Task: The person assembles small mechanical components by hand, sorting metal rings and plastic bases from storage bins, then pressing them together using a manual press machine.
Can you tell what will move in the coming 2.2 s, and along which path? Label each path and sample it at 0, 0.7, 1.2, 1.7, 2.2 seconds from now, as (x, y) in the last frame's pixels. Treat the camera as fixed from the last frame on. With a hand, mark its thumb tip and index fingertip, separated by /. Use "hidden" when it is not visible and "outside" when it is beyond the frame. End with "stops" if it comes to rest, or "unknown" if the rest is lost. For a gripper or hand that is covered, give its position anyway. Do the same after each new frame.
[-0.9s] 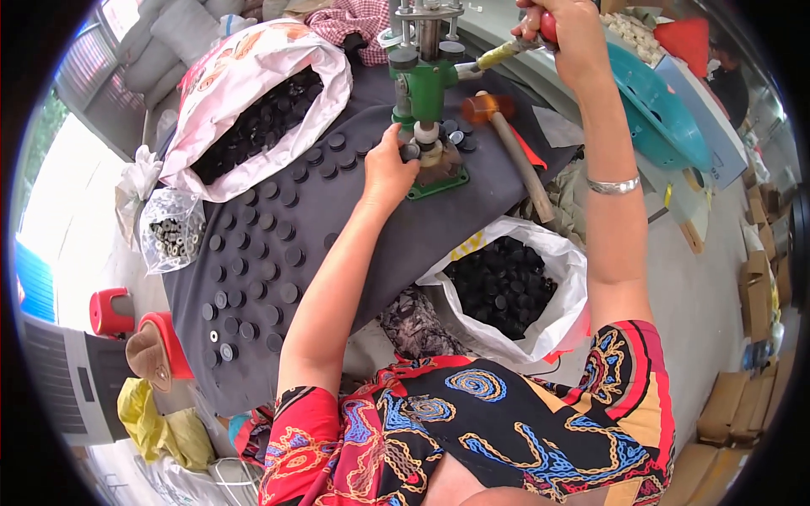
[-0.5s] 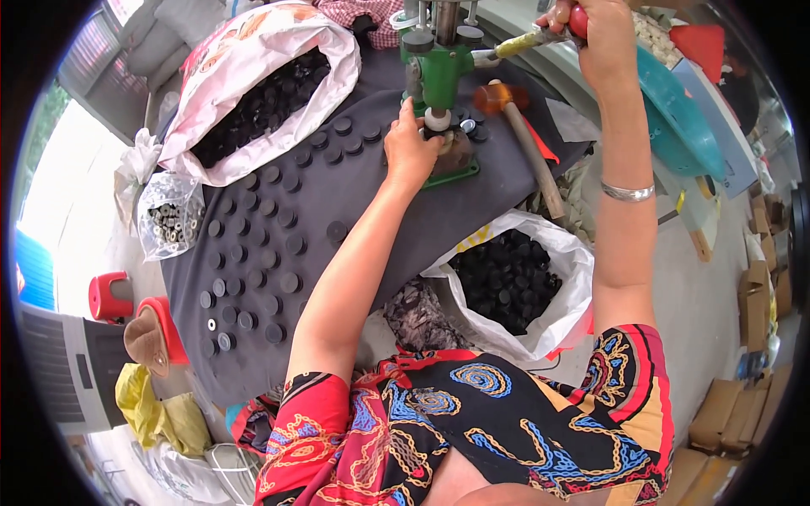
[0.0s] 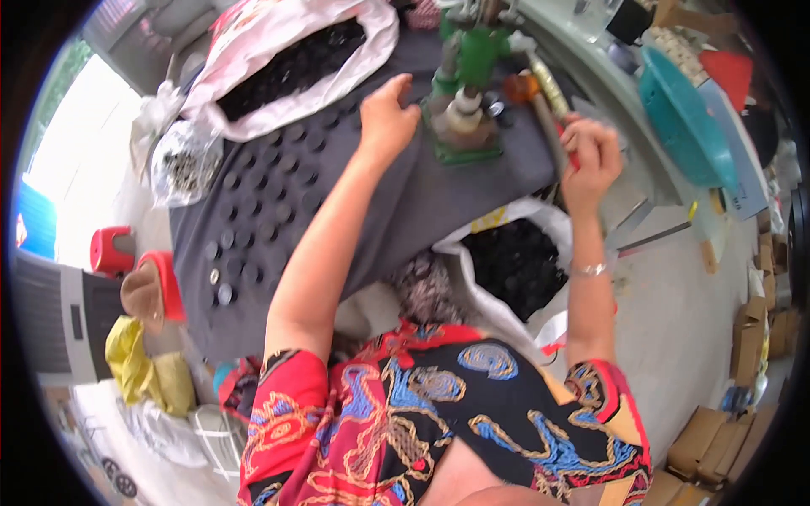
press lever with red knob: (551, 91) (557, 43) (553, 39) (566, 44) (556, 93)
round black plastic base: hidden (394, 163) (447, 112) (466, 113) hidden
left hand: (411, 108)/(406, 80) (390, 172)/(395, 151) (453, 121)/(435, 77) (473, 119)/(437, 75) (367, 105)/(364, 84)
right hand: (585, 130)/(580, 135) (611, 6)/(600, 16) outside/(601, 7) (628, 13)/(614, 20) (584, 123)/(580, 126)

